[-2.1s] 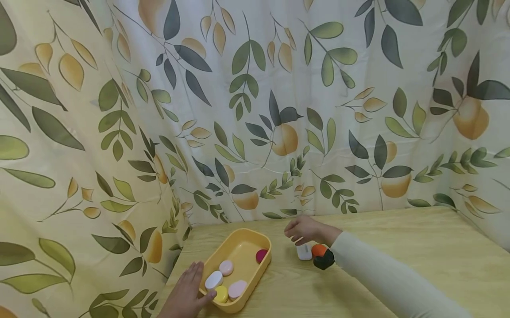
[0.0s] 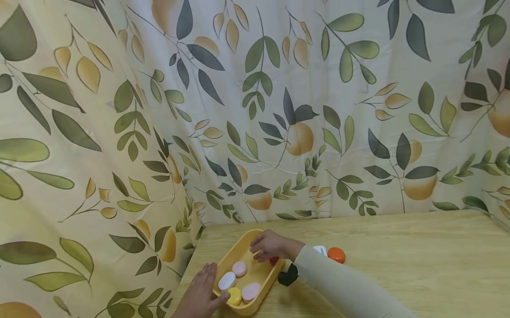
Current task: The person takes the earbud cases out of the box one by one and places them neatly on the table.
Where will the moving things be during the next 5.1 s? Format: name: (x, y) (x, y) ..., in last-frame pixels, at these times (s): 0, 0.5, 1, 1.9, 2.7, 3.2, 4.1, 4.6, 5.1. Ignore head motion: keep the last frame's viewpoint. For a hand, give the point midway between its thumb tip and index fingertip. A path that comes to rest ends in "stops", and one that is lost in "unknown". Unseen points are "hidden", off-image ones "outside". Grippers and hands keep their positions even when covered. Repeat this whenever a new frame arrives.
right hand: (259, 248) (256, 253) (254, 259) (250, 261) (249, 264) (247, 266) (245, 261) (249, 259) (256, 259)

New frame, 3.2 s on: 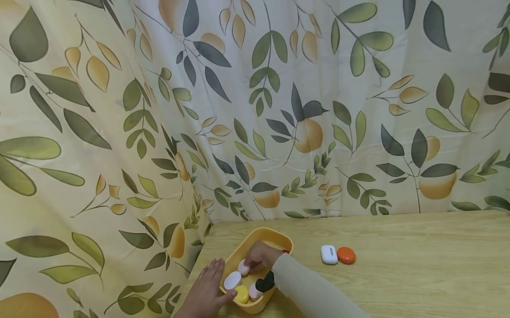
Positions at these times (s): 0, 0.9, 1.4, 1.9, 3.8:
pale pink round earbud case: (244, 267) (241, 264) (245, 263) (254, 263) (284, 254)
right hand: (254, 264) (252, 259) (256, 258) (263, 258) (294, 249)

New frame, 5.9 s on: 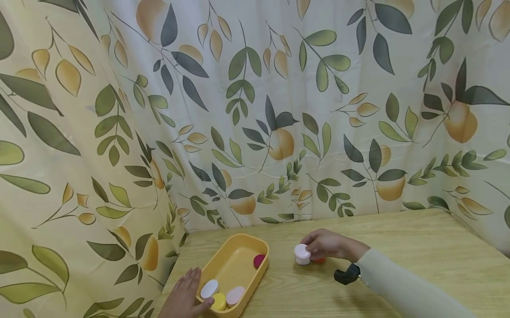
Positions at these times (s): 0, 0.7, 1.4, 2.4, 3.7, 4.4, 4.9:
pale pink round earbud case: (302, 252) (310, 251) (320, 250) (331, 251) (335, 254) stops
right hand: (311, 247) (319, 246) (330, 246) (341, 247) (345, 251) stops

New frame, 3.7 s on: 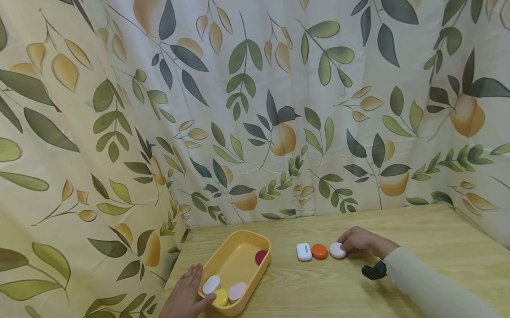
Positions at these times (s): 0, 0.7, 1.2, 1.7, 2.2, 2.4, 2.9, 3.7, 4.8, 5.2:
right hand: (348, 247) (347, 248) (347, 246) (347, 245) (336, 229) (327, 227) (312, 228) (290, 227) (271, 233) (264, 236)

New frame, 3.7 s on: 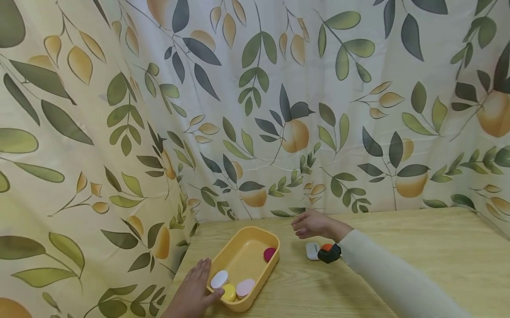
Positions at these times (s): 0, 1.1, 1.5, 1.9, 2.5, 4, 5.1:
magenta round earbud case: (269, 255) (269, 255) (269, 255) (269, 255) (269, 255) (263, 266) (261, 270)
right hand: (301, 226) (280, 232) (273, 234) (266, 238) (262, 247) (265, 260) (267, 270)

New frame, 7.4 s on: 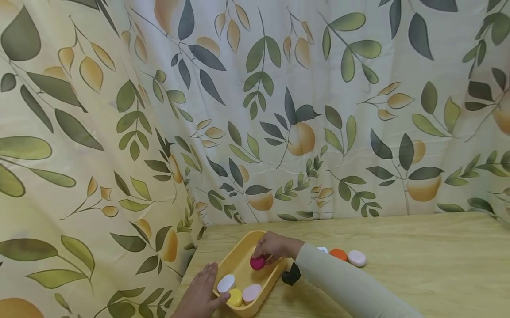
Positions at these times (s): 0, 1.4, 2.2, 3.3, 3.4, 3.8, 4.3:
magenta round earbud case: (257, 262) (263, 253) (272, 249) (289, 243) (291, 243) (298, 244) (302, 243)
right hand: (262, 256) (270, 247) (279, 244) (297, 237) (299, 237) (305, 237) (310, 237)

